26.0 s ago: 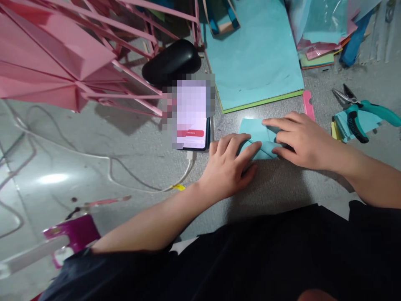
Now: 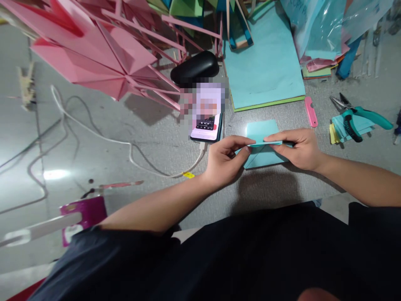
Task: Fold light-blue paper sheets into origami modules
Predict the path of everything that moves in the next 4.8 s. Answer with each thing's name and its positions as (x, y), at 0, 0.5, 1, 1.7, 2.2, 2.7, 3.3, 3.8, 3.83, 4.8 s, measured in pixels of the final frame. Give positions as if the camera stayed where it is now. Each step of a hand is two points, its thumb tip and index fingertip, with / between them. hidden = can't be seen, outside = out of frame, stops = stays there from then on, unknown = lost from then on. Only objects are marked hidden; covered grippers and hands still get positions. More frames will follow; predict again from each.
light-blue folded origami paper: (263, 145) (263, 144) (262, 145) (263, 149) (265, 153) (270, 170) (271, 174) (269, 168) (268, 165) (255, 144)
left hand: (251, 148)/(254, 146) (246, 148)/(251, 149) (249, 149)/(252, 150) (259, 155)/(259, 154) (260, 156)/(261, 155) (263, 173)/(256, 171) (263, 177)/(258, 176) (262, 171)/(255, 171) (261, 168)/(254, 169) (237, 139)/(243, 143)
right hand: (269, 145)/(261, 145) (276, 145)/(263, 152) (277, 146)/(264, 153) (272, 156)/(269, 146) (262, 154)/(276, 159) (252, 138)/(246, 124) (214, 128)/(207, 104) (229, 124)/(222, 104) (232, 122)/(225, 104) (262, 138)/(261, 139)

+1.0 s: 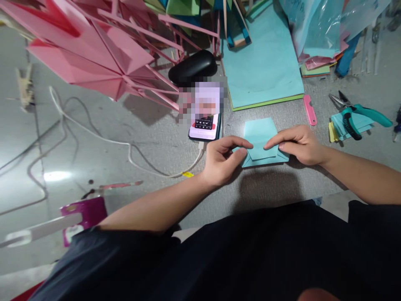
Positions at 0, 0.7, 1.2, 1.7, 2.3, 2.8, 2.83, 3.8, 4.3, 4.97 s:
light-blue folded origami paper: (261, 144) (262, 147) (264, 152) (269, 168) (270, 173) (268, 167) (267, 164) (254, 143) (256, 145) (267, 164)
left hand: (248, 148)/(251, 149) (258, 153)/(258, 153) (259, 155)/(260, 153) (262, 172)/(255, 170) (262, 176)/(257, 174) (261, 170)/(254, 170) (260, 167)/(253, 167) (236, 138)/(241, 142) (245, 141)/(248, 145) (248, 171)/(266, 169)
right hand: (276, 145)/(263, 152) (271, 155)/(268, 145) (261, 153)/(275, 157) (251, 137)/(245, 123) (213, 127)/(205, 103) (228, 124)/(220, 103) (231, 121)/(224, 103) (260, 137)/(260, 138) (261, 144)/(258, 140) (224, 123)/(217, 103)

